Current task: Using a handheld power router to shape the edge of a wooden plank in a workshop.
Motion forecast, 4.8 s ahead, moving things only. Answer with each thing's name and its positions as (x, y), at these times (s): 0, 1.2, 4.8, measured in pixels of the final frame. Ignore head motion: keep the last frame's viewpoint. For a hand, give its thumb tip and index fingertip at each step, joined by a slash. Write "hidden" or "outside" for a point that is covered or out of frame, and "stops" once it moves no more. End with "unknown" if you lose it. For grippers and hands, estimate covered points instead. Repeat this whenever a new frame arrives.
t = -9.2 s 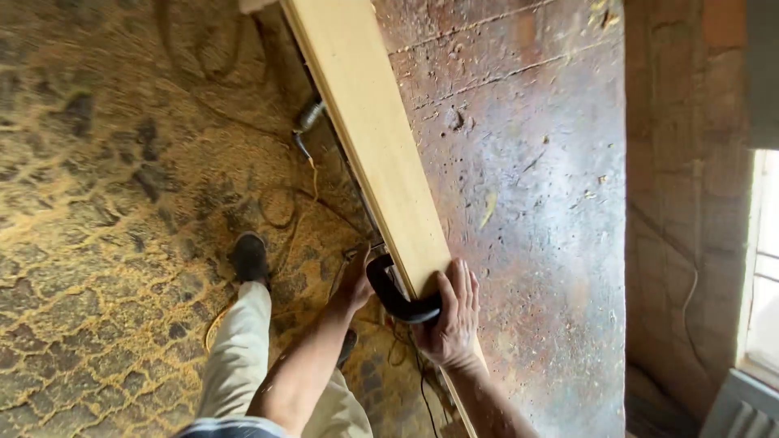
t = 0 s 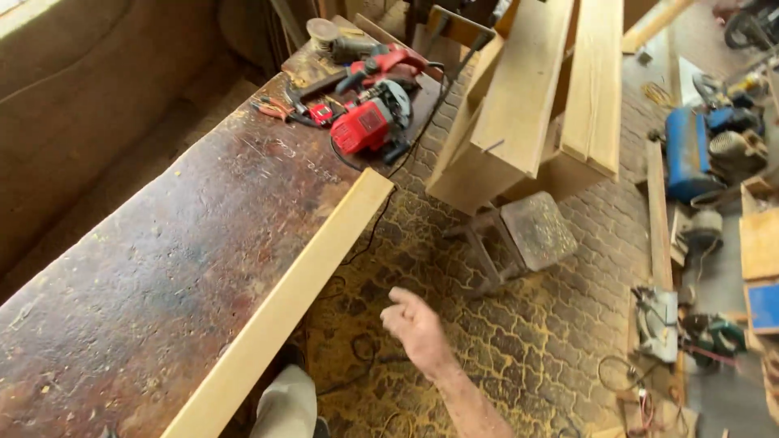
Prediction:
long pale wooden plank: (278, 314) (349, 356) outside
left hand: (122, 413)/(98, 408) outside/(311, 413) (331, 367)/(316, 358)
right hand: (385, 321)/(395, 294) (449, 215)/(448, 214) unknown

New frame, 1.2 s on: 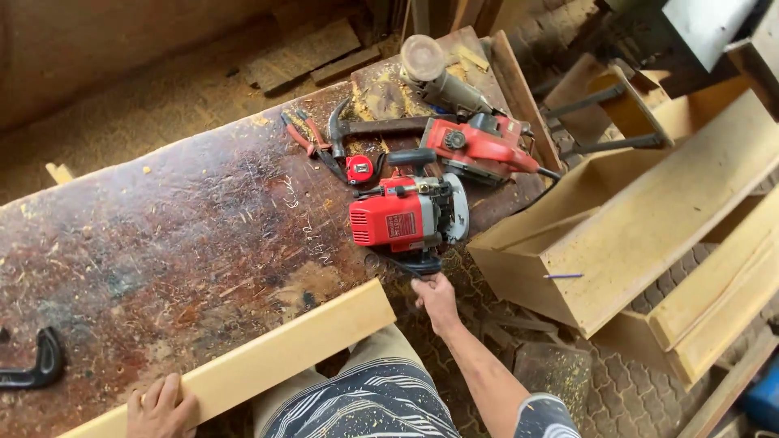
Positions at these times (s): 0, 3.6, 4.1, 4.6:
long pale wooden plank: (243, 367) outside (69, 424) outside
black C-clamp: (30, 369) (30, 369) (27, 358) outside
left hand: (192, 419)/(196, 393) (212, 374)/(209, 358) (149, 332)/(146, 325) outside

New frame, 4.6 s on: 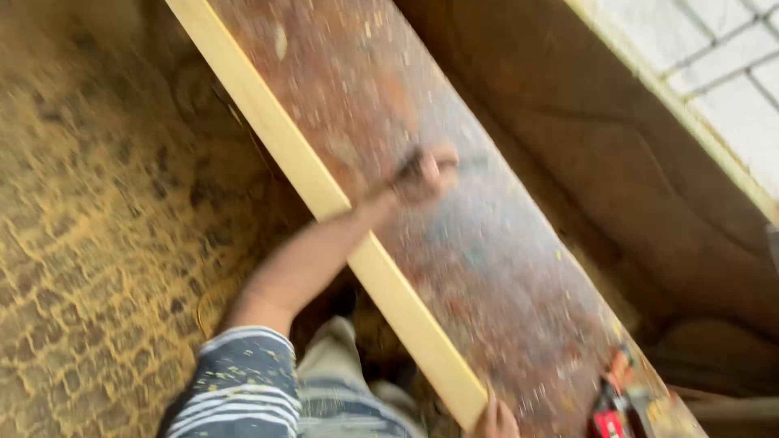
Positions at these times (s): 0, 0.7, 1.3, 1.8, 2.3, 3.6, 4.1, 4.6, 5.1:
long pale wooden plank: (326, 201) (392, 274) (396, 286) (396, 286) (396, 286) (371, 264) (364, 254) (352, 230) (352, 230)
black C-clamp: (420, 168) (433, 382) (403, 378) (383, 403) (384, 417) (373, 352) (376, 345) (381, 339) (372, 329)
left hand: (455, 174)/(447, 181) (427, 376)/(417, 385) (417, 380)/(410, 385) (389, 413)/(376, 429) (394, 424)/outside (406, 359)/(407, 369) (393, 351)/(396, 363) (389, 317)/(392, 324) (387, 298)/(406, 309)
right hand: outside/(493, 389) (465, 411)/(492, 374) (425, 414)/(426, 384) (406, 397)/(413, 389) (405, 405)/(400, 386) (402, 375)/(411, 329) (393, 373)/(409, 326) (390, 362)/(406, 312) (391, 363)/(406, 310)

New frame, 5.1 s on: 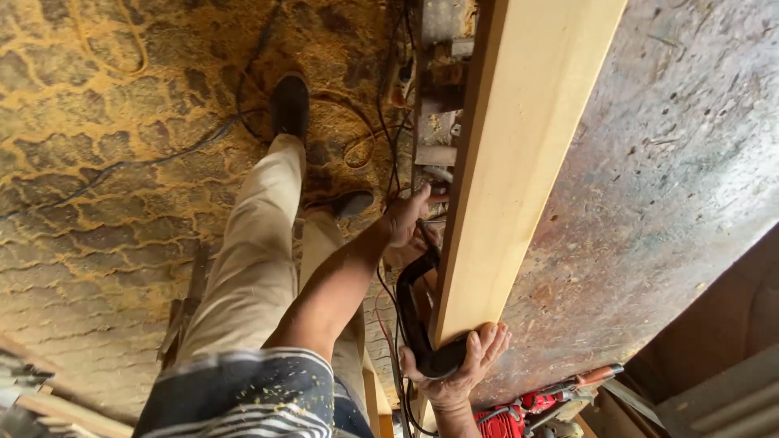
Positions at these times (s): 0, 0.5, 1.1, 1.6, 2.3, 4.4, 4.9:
black C-clamp: (411, 316) (407, 318) (409, 327) (407, 334) (398, 328) (396, 369) (396, 369)
red power router: (499, 425) (499, 425) (499, 425) (499, 425) (499, 425) (499, 425) outside
left hand: (425, 184)/(432, 198) (429, 198)/(424, 211) (422, 198)/(415, 220) (461, 171)/(465, 180) (411, 134)/(431, 136) unknown

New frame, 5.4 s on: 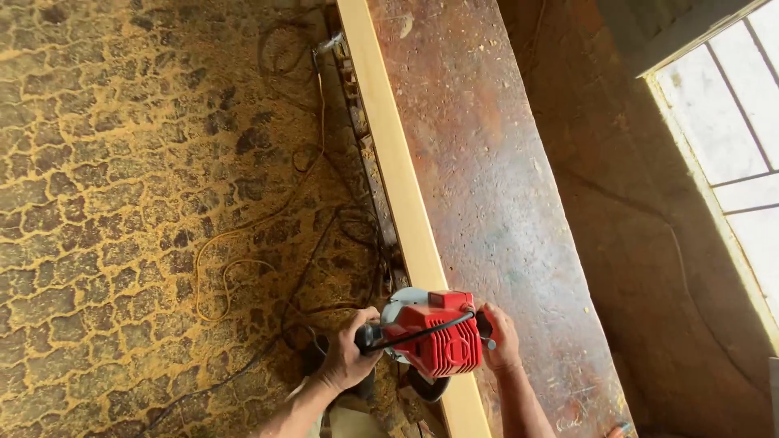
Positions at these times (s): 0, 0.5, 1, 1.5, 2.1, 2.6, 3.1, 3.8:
red power router: (430, 333) (439, 324) (454, 321) (445, 278) (411, 145) (396, 139) (380, 72) outside
left hand: (385, 345)/(380, 316) (388, 335)/(385, 317) (401, 336)/(399, 317) (397, 279)/(392, 271) (369, 148)/(364, 136) (354, 140)/(351, 128) (340, 71)/(335, 65) outside
right hand: (493, 305)/(482, 311) (493, 294)/(479, 302) (487, 296)/(489, 297) (477, 278)/(485, 271) (445, 166)/(454, 161) (431, 157)/(440, 151) (419, 97)/(424, 93) outside

